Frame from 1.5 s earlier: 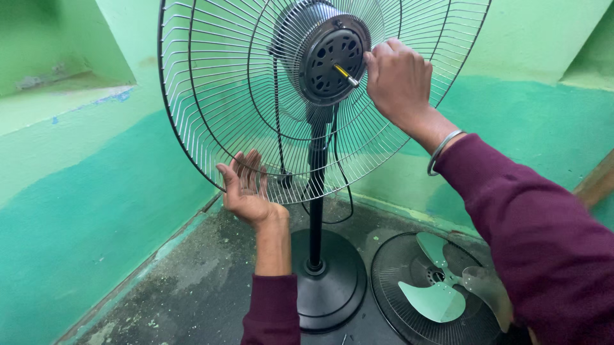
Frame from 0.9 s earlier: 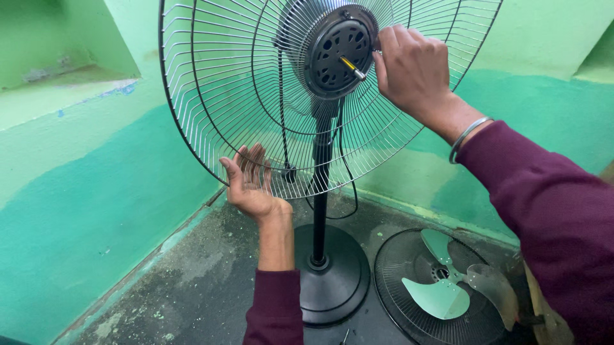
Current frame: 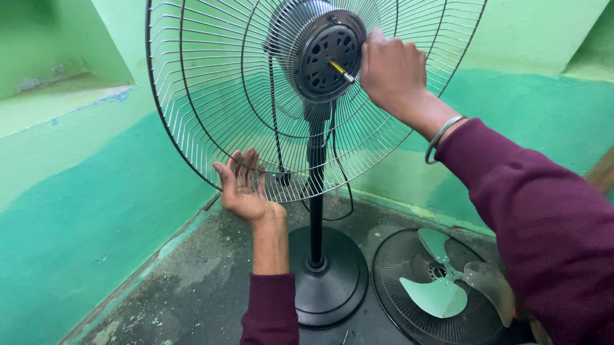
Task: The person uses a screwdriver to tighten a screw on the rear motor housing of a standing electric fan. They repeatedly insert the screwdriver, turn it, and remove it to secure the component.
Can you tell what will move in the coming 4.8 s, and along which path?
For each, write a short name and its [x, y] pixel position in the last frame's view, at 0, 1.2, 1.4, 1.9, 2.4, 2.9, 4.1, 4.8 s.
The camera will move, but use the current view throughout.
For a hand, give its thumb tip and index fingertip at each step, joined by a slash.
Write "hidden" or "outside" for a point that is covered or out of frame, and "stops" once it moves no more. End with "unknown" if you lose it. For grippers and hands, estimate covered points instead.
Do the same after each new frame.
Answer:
round wire rear fan guard: [324, 56] [330, 71] [326, 115] [347, 74] stops
left hand: [214, 167]/[238, 153] [221, 166]/[244, 153] [233, 169]/[246, 158] [324, 241]/[314, 230] [345, 238]/[337, 232] [359, 232]/[348, 225] [359, 201]/[356, 185] [354, 195]/[354, 186]
right hand: [366, 47]/[375, 50] [375, 59]/[377, 71] [358, 159]/[362, 170] [375, 322]/[377, 318] [377, 328]/[370, 320] [359, 329]/[359, 331] [369, 198]/[367, 186] [378, 197]/[372, 183]

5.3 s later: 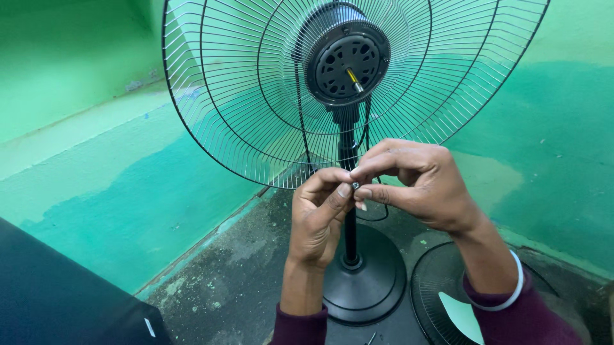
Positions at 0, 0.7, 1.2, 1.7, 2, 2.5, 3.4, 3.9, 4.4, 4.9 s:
round wire rear fan guard: [347, 63] [347, 63] [347, 63] [347, 63] [347, 63] [347, 63] [347, 63] [347, 63] [332, 54] [337, 55]
small metal screw: [355, 186] [364, 191] [367, 196] [363, 188] [359, 190] [347, 184] [347, 172] [348, 144] [332, 94] [340, 96]
left hand: [347, 187]/[350, 179] [354, 190]/[358, 185] [358, 192]/[365, 189] [356, 188]/[360, 181] [352, 189]/[357, 185] [342, 184]/[348, 170] [326, 177]/[323, 163] [252, 173]/[215, 167] [271, 175]/[235, 163] [276, 176]/[247, 164]
right hand: [363, 194]/[359, 176] [374, 195]/[365, 180] [377, 202]/[373, 192] [377, 184]/[368, 184] [368, 192]/[364, 187] [360, 184]/[364, 176] [355, 175]/[355, 163] [359, 149]/[361, 140] [335, 103]/[336, 94] [341, 103]/[344, 97]

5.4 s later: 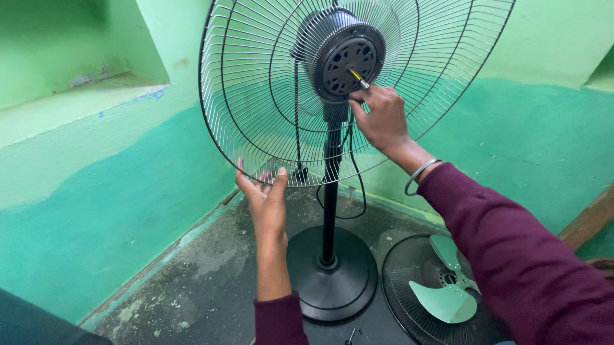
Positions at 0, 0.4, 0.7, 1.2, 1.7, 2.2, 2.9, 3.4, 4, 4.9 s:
left hand: [283, 171]/[237, 163] [284, 168]/[237, 159] [283, 168]/[240, 157] [284, 169]/[241, 159] [282, 168]/[241, 158] [283, 170]/[242, 160] [282, 171]/[241, 162] [279, 165]/[210, 154] [280, 165]/[213, 149] [280, 165]/[214, 149]

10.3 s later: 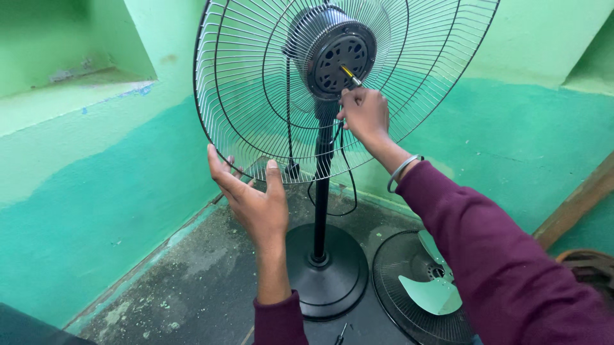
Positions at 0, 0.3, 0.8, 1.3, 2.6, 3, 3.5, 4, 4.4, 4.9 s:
round wire rear fan guard: [339, 59] [338, 58] [336, 58] [337, 60] [339, 61] [338, 59] [342, 60] [340, 60] [341, 61] [350, 86]
left hand: [274, 163]/[207, 147] [274, 163]/[207, 147] [272, 164]/[206, 148] [274, 163]/[209, 147] [275, 163]/[209, 146] [275, 163]/[210, 147] [277, 164]/[212, 148] [276, 163]/[211, 147] [277, 166]/[213, 148] [296, 204]/[255, 184]
right hand: [342, 92]/[343, 104] [339, 98]/[345, 97] [340, 94]/[338, 104] [337, 98]/[343, 98] [339, 97]/[343, 104] [340, 97]/[344, 105] [341, 99]/[346, 102] [342, 97]/[338, 106] [341, 125]/[346, 134] [351, 258]/[354, 257]

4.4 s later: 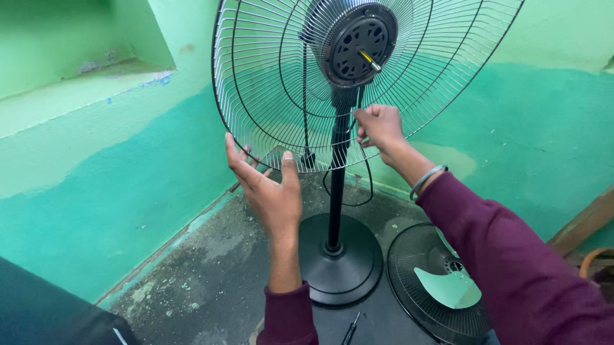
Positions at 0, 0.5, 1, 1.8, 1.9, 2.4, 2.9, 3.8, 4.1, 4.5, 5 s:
round wire rear fan guard: [357, 44] [357, 73] stops
small metal screw: hidden hidden hidden hidden hidden [332, 266] [359, 234] [359, 227] stops
left hand: [288, 156]/[224, 136] [308, 194]/[267, 173] [343, 293]/[336, 270] [339, 299]/[332, 278] [342, 295]/[334, 276] [353, 291]/[338, 266] [364, 238]/[358, 235] [359, 228]/[356, 227] stops
right hand: [355, 114]/[360, 124] [363, 250]/[365, 249] [370, 327]/[370, 322] [365, 316]/[366, 314] [362, 320]/[367, 316] [335, 266]/[331, 263] [362, 234]/[357, 231] [363, 232]/[359, 227] stops

